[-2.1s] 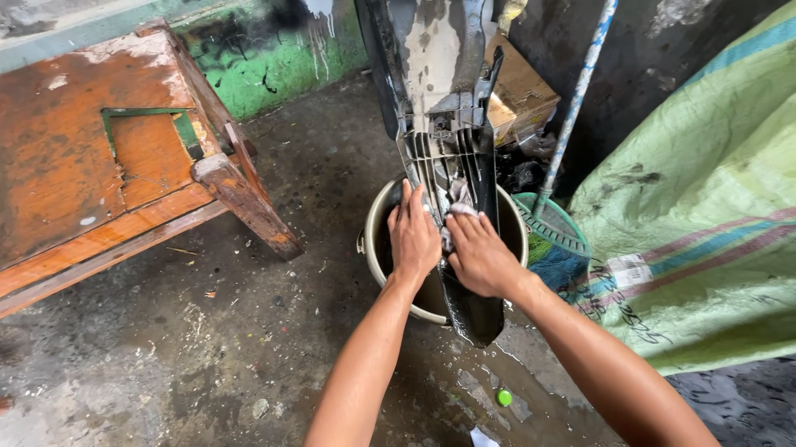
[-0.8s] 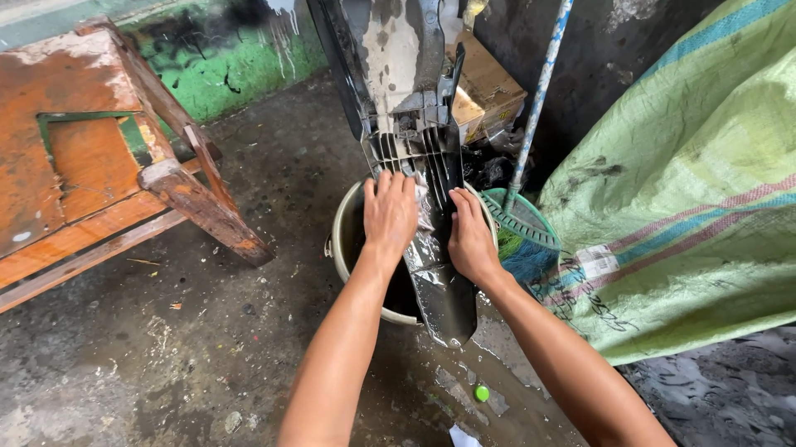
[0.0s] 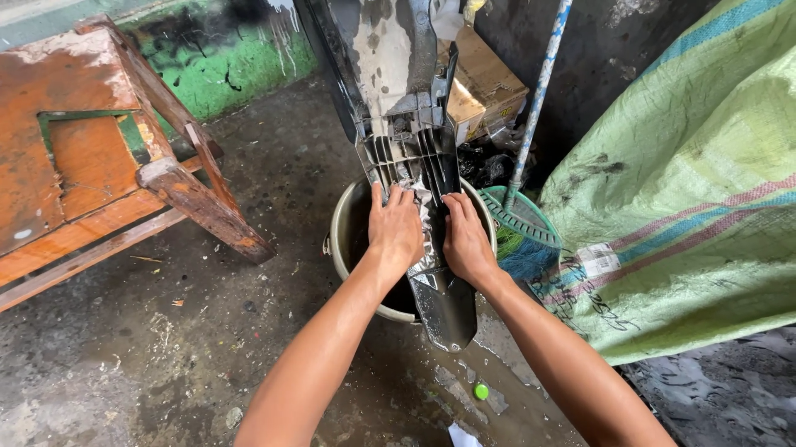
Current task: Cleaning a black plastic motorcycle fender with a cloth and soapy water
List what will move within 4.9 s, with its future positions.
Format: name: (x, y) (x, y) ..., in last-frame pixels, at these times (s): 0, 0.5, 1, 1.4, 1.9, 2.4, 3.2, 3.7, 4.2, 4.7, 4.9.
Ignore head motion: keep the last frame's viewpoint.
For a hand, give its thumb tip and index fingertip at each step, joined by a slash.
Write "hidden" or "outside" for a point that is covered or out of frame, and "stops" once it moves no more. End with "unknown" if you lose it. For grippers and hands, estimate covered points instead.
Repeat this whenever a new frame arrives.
wet grayish-white cloth: (417, 199) (404, 153) (407, 184) (401, 169) (404, 185) (407, 165) (422, 241) (401, 180) (395, 153) (388, 179) (403, 200)
left hand: (410, 228)/(404, 212) (402, 173)/(407, 153) (415, 215)/(410, 210) (419, 200)/(407, 188) (424, 216)/(414, 214) (409, 183)/(404, 167) (428, 270)/(421, 244) (398, 187)/(386, 165) (387, 164)/(381, 146) (413, 217)/(395, 202) (432, 250)/(411, 236)
right hand: (448, 218)/(441, 199) (454, 223)/(453, 183) (454, 222)/(453, 183) (454, 224)/(451, 188) (453, 224)/(449, 193) (453, 224)/(446, 193) (456, 218)/(452, 189) (454, 224)/(443, 195) stops

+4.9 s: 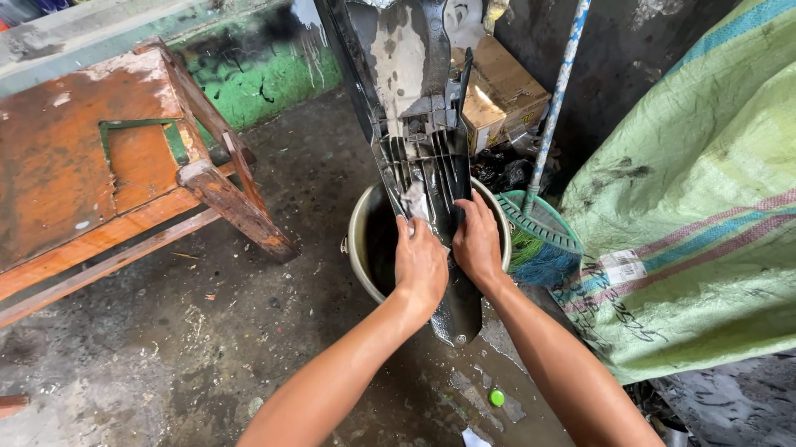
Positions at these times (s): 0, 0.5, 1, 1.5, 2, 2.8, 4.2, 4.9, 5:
wet grayish-white cloth: (415, 202) (404, 158) (400, 163) (428, 240) (420, 177) (450, 278) (445, 215) (446, 206) (448, 218)
left hand: (442, 251)/(423, 238) (400, 180)/(400, 167) (407, 202)/(402, 196) (422, 272)/(433, 263) (407, 185)/(413, 176) (437, 307)/(446, 296) (434, 214)/(429, 209) (428, 188)/(427, 187) (430, 203)/(428, 205)
right hand: (465, 223)/(454, 203) (464, 227)/(453, 205) (462, 224)/(454, 203) (461, 225)/(453, 202) (465, 224)/(456, 201) (469, 218)/(474, 187) stops

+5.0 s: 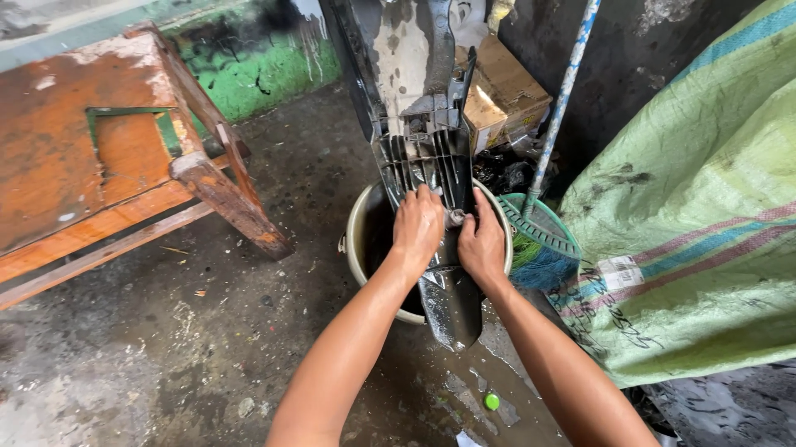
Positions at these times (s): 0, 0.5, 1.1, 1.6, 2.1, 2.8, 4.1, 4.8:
black plastic motorcycle fender: (423, 151) (420, 152) (367, 143) (308, 141) (326, 116) (376, 110) (356, 106) (348, 104)
wet grayish-white cloth: (449, 216) (422, 227) (313, 184) (128, 133) (120, 145) stops
left hand: (432, 200)/(429, 203) (414, 230)/(419, 220) (303, 184)/(298, 168) (116, 142)/(109, 134) (185, 158)/(171, 154) (364, 179)/(348, 167) (356, 178)/(343, 165) (342, 176)/(333, 159)
right hand: (469, 221)/(476, 190) (460, 214)/(463, 208) (421, 205)/(419, 198) (364, 199)/(365, 190) (381, 181)/(380, 173) (429, 178)/(426, 167) (386, 121)/(384, 114) (463, 217)/(453, 218)

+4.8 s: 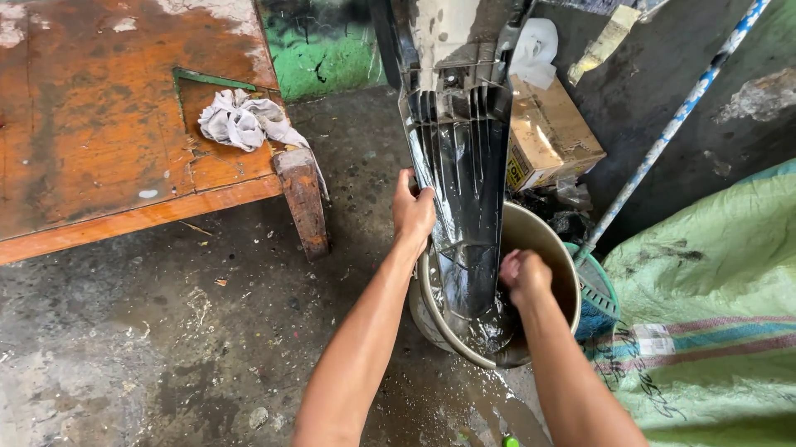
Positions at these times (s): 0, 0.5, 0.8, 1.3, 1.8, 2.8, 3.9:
black plastic motorcycle fender: (455, 119) (446, 115) (452, 113) (472, 124) (469, 122) (464, 107) (443, 109)
left hand: (430, 191)/(421, 171) (427, 189)/(417, 170) (431, 189)/(424, 169) (434, 188)/(430, 172) (434, 187)/(427, 172) (429, 173)/(421, 159) (423, 171)/(413, 158)
right hand: (524, 253)/(514, 251) (517, 235)/(519, 239) (477, 119)/(465, 116) (542, 222)/(528, 218) (503, 268)/(502, 270) (500, 279)/(495, 283) (491, 316)/(467, 307)

